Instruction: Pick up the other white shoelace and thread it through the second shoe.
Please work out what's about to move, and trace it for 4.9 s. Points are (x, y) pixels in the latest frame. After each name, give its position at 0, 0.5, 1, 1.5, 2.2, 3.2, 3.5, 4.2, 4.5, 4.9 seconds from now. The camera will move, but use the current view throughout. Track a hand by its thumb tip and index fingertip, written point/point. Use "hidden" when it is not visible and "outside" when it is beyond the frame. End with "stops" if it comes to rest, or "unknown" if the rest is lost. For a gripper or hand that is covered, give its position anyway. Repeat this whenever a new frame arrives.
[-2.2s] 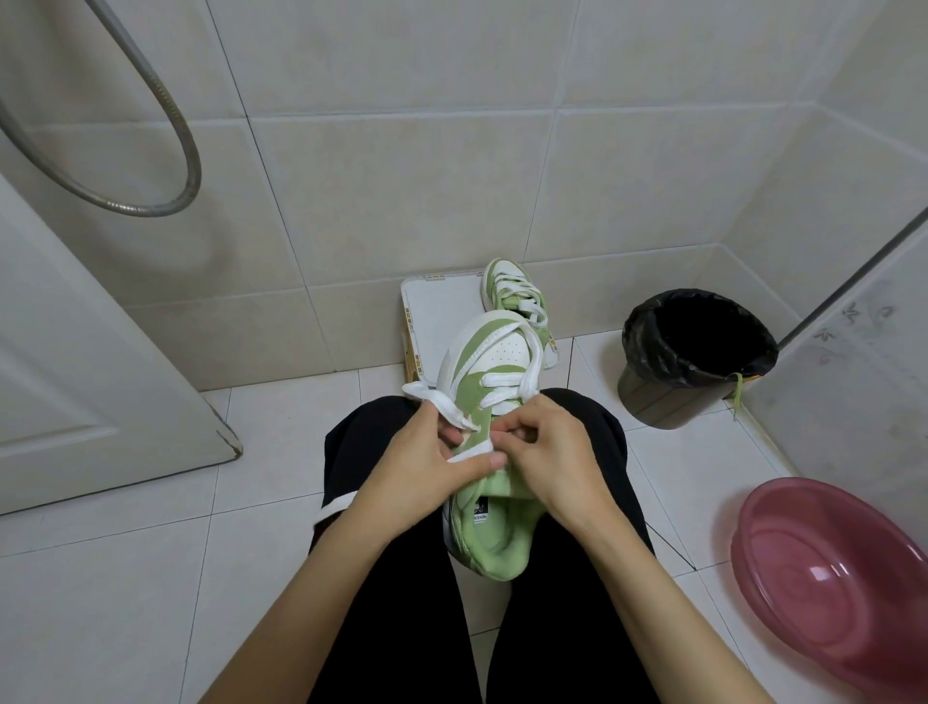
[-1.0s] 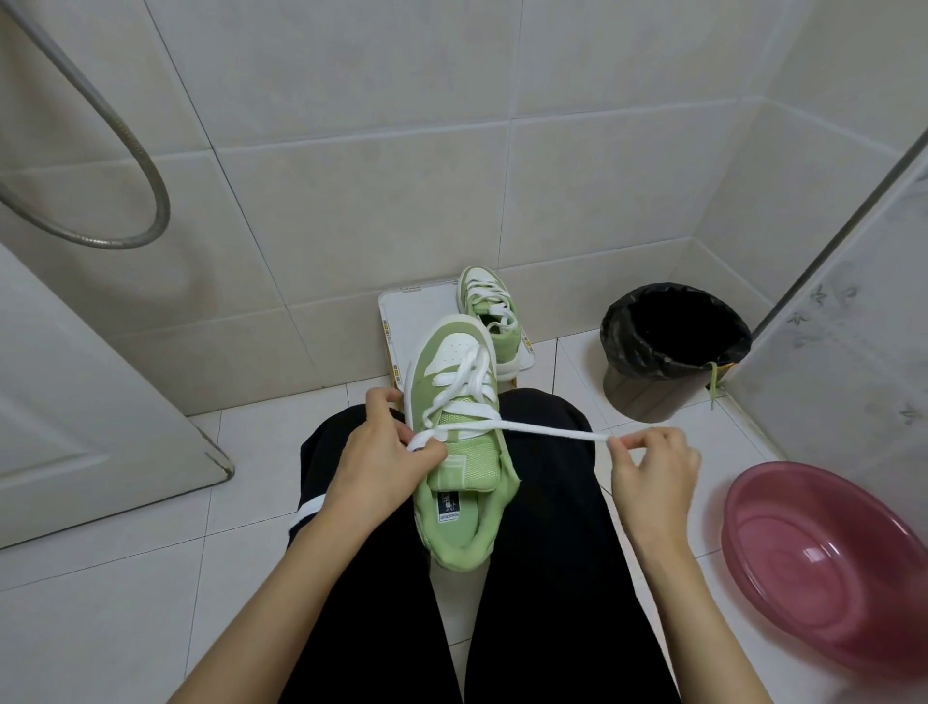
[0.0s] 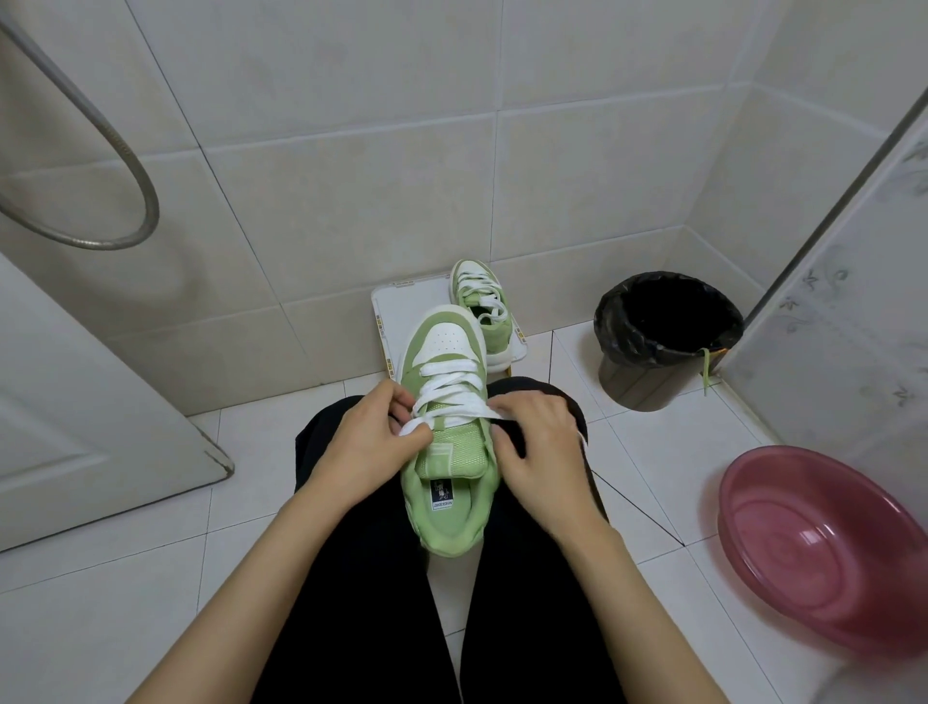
white shoelace: (452, 402) (456, 407) (468, 382) (449, 390) (448, 391) (442, 396) (436, 397) (446, 399) (451, 400) (454, 397)
left hand: (427, 428)/(418, 411) (419, 421)/(410, 417) (559, 375)/(534, 405) (358, 348)/(341, 378) (445, 382)/(435, 411) (421, 415)/(414, 424) (404, 413)/(402, 421) (442, 423)/(437, 426) (436, 417)/(442, 424) (449, 412)/(450, 417)
right hand: (498, 427)/(491, 405) (599, 433)/(590, 422) (572, 400)/(567, 387) (542, 402)/(542, 395) (477, 400)/(472, 391) (445, 422)/(451, 421) (440, 419)/(447, 425) (454, 430)/(454, 432) stops

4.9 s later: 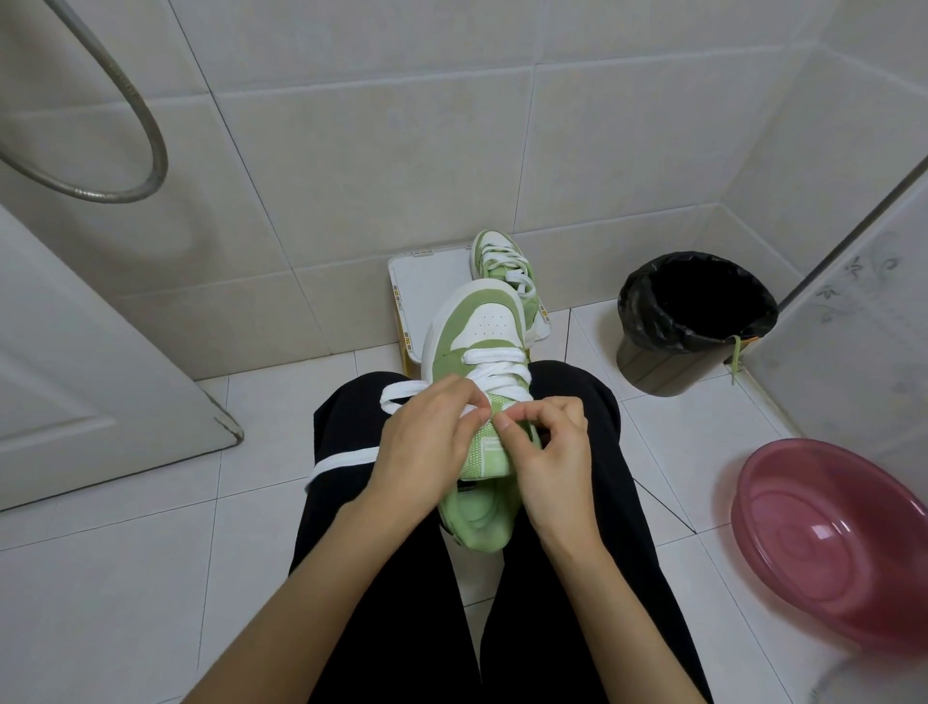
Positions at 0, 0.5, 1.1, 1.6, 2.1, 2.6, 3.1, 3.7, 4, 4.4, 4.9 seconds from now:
green and white sneaker: (480, 412) (483, 410) (481, 409) (485, 408) (487, 410) (499, 419) (495, 422) (487, 420) (487, 420) (497, 425) (486, 413)
white shoelace: (490, 382) (488, 381) (486, 380) (489, 381) (494, 394) (498, 392) (489, 393) (490, 393) (493, 387) (550, 407) (510, 396)
left hand: (485, 398)/(485, 403) (484, 405)/(488, 408) (482, 404)/(486, 405) (478, 412)/(486, 408) (486, 421)/(483, 379) (495, 423)/(472, 356) (498, 417)/(485, 368) (621, 382)/(645, 392) (622, 332)/(605, 371) (536, 346)/(546, 337) (528, 445)/(520, 426)
right hand: (493, 418)/(495, 420) (507, 413)/(501, 408) (494, 414)/(496, 412) (541, 410)/(538, 405) (618, 407)/(619, 415) (572, 401)/(568, 402) (730, 444)/(717, 447) (672, 377)/(664, 381) (630, 403)/(634, 394) (619, 409)/(621, 408) (556, 427)/(557, 422)

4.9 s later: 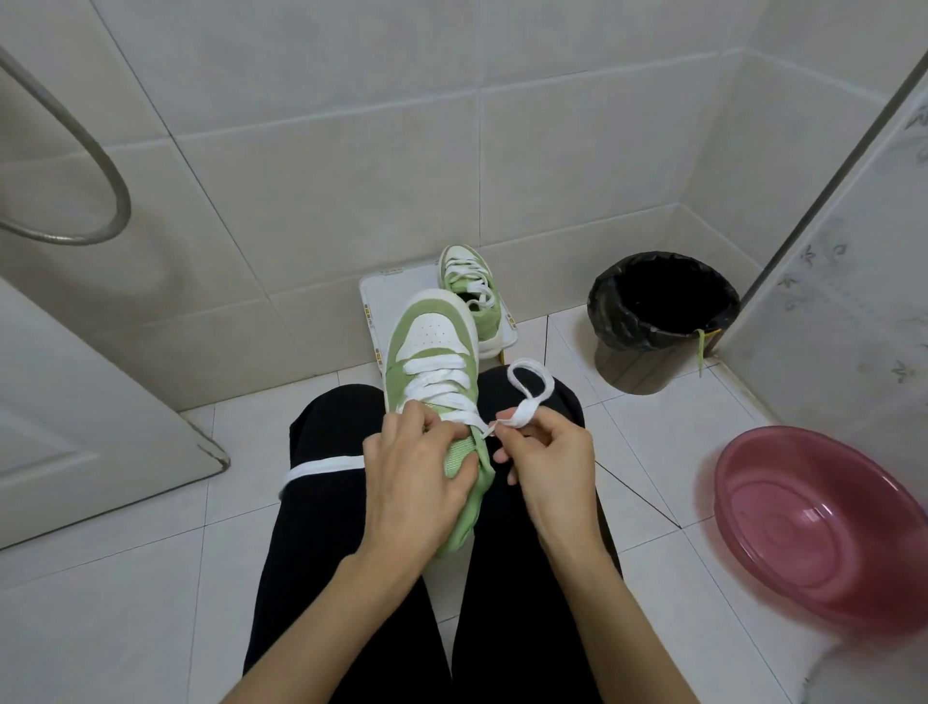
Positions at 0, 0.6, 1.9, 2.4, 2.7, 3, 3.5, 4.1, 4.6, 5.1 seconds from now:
white shoelace: (451, 399) (446, 398) (431, 394) (407, 404) (430, 396) (407, 400) (407, 402) (411, 398) (413, 383) (419, 380)
left hand: (472, 445)/(465, 427) (471, 438)/(471, 427) (204, 472)/(211, 481) (290, 515)/(283, 538) (282, 491)/(292, 487) (220, 435)/(247, 432) (259, 397)/(272, 398) (340, 452)/(340, 457) (389, 405)/(388, 411) (401, 407)/(402, 412)
right hand: (497, 426)/(495, 421) (482, 429)/(475, 424) (495, 409)/(496, 419) (454, 430)/(436, 400) (427, 423)/(407, 400) (451, 410)/(434, 395) (409, 439)/(415, 442) (427, 417)/(423, 414) (422, 416)/(409, 397) (416, 413)/(410, 404)

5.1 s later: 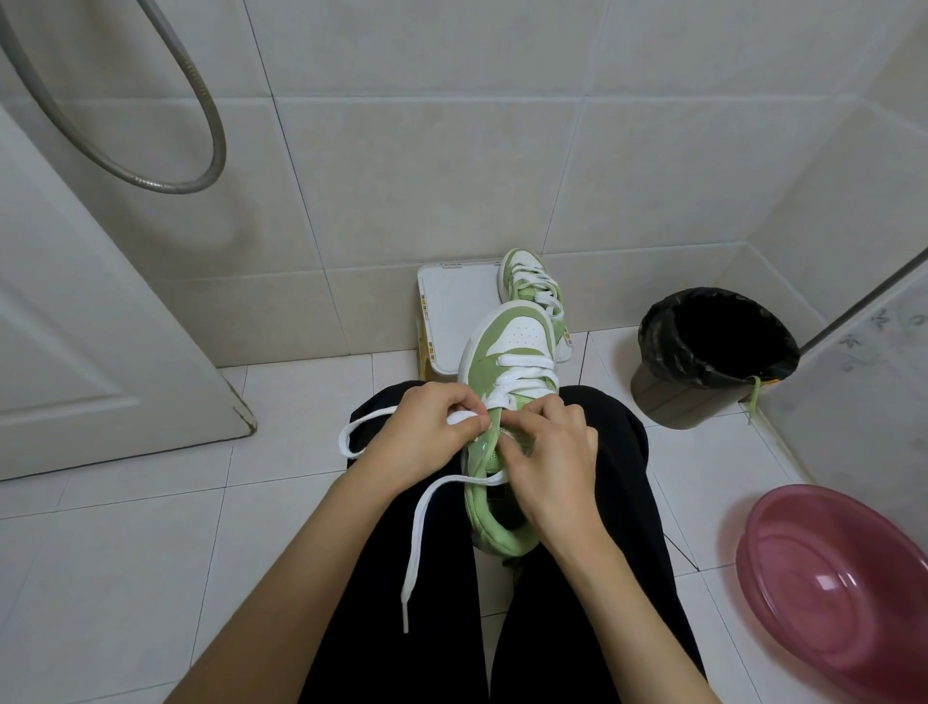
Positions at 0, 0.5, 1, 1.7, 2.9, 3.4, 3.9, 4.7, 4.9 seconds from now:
white shoelace: (510, 393) (513, 404) (512, 392) (513, 406) (525, 414) (527, 417) (524, 414) (522, 407) (520, 407)
left hand: (486, 417)/(491, 424) (490, 439)/(484, 413) (492, 439)/(488, 416) (471, 433)/(471, 421) (387, 456)/(394, 479) (380, 390)/(382, 445) (432, 410)/(449, 426) (461, 435)/(473, 437) (456, 442)/(469, 444)
right hand: (497, 425)/(491, 415) (597, 433)/(591, 437) (488, 427)/(491, 425) (730, 536)/(722, 543) (644, 465)/(643, 484) (687, 466)/(658, 476) (603, 447)/(600, 441) (579, 443)/(596, 441) (580, 444)/(593, 442)

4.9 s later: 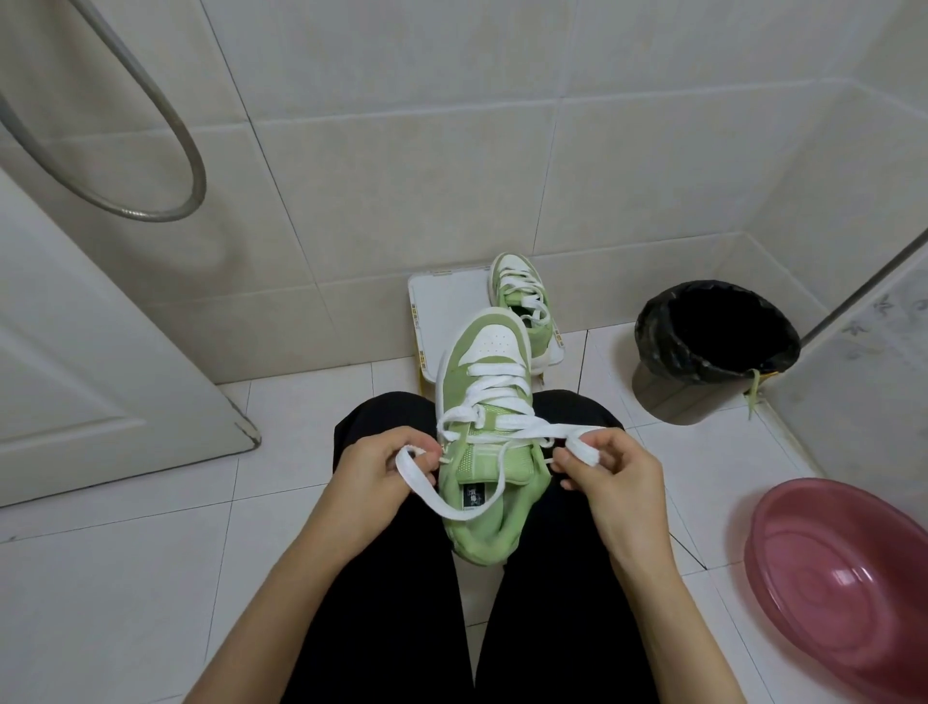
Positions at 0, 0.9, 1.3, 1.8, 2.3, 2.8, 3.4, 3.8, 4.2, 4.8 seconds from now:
white shoelace: (494, 418) (496, 418) (498, 418) (492, 417) (495, 418) (498, 421) (494, 421) (493, 415) (499, 420) (496, 440)
left hand: (431, 457)/(442, 458) (453, 459)/(451, 459) (449, 462)/(453, 436) (409, 461)/(435, 469) (432, 466)/(433, 453) (427, 440)/(432, 439) (433, 433)/(431, 438) (519, 511)/(516, 493) (502, 494)/(501, 507) (483, 550)/(464, 513)
right hand: (557, 452)/(570, 451) (551, 450)/(566, 450) (553, 450)/(567, 454) (538, 456)/(555, 461) (522, 458)/(537, 466) (557, 472)/(575, 453) (553, 471)/(567, 450) (525, 493)/(534, 462) (544, 483)/(577, 464) (545, 485)/(561, 474)

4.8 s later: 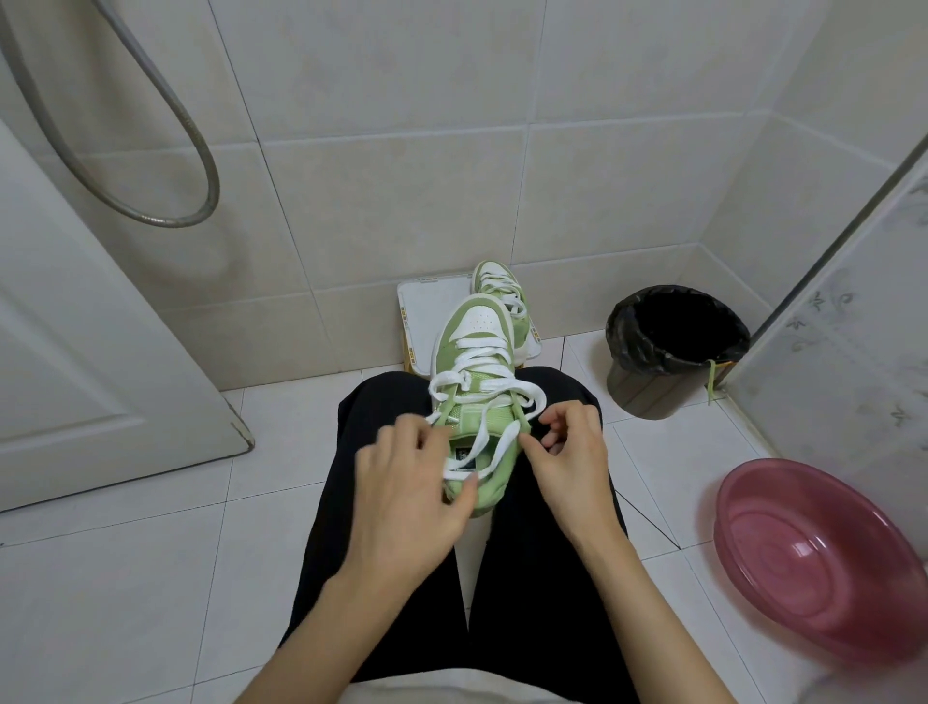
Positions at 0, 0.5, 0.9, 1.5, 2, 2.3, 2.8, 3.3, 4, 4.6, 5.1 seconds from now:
left hand: (470, 482)/(454, 452) (516, 441)/(498, 443) (474, 468)/(470, 470) (430, 429)/(414, 400) (447, 439)/(444, 421) (446, 436)/(443, 424) (445, 433)/(443, 422) (451, 428)/(451, 417) (424, 401)/(446, 408) (443, 420)/(439, 398) (450, 423)/(444, 426)
right hand: (523, 435)/(535, 422) (525, 436)/(529, 427) (533, 433)/(532, 430) (489, 428)/(494, 432) (468, 410)/(490, 425) (474, 405)/(449, 398) (487, 435)/(463, 418) (460, 408)/(473, 424) (455, 419)/(466, 423) (607, 477)/(599, 481) (485, 447)/(496, 456)

